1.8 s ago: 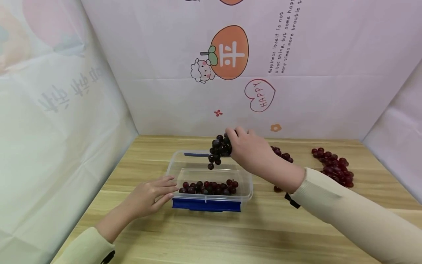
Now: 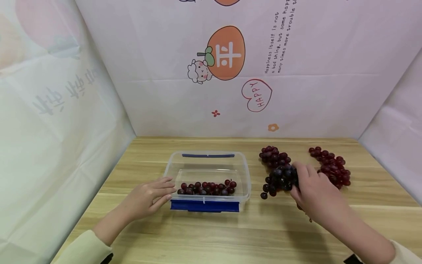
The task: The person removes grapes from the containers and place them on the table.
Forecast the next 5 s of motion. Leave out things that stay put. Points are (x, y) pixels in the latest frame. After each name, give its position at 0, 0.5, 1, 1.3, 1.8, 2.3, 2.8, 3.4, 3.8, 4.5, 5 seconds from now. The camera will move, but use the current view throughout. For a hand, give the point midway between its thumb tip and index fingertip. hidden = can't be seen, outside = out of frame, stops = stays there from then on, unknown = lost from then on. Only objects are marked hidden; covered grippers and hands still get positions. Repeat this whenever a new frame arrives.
bunch of black grapes: (286, 178) (281, 193) (279, 196) (280, 197) (279, 199) (279, 200) (285, 212) stops
right hand: (299, 176) (292, 191) (290, 197) (291, 199) (289, 202) (288, 204) (287, 200) (279, 181) (251, 165) (213, 180) (209, 186)

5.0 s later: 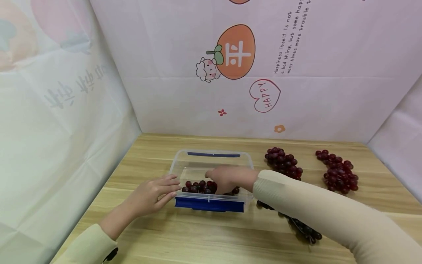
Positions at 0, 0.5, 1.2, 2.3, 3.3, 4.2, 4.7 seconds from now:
bunch of red-purple grapes: (210, 188) (209, 188) (208, 189) (209, 188) (210, 172) (222, 156) (254, 159)
right hand: (214, 185) (214, 185) (218, 192) (213, 190) (216, 176) (235, 159) (268, 157)

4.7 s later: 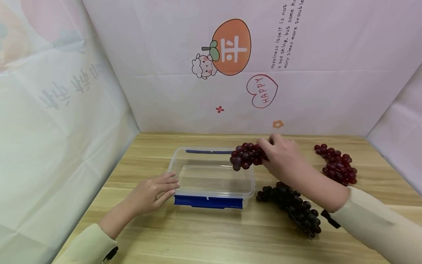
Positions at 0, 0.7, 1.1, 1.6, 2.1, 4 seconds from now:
bunch of red-purple grapes: (252, 155) (313, 156) (346, 172) (354, 188) (352, 199) hidden
right hand: (266, 153) (337, 159) (370, 174) (376, 193) (372, 206) unknown

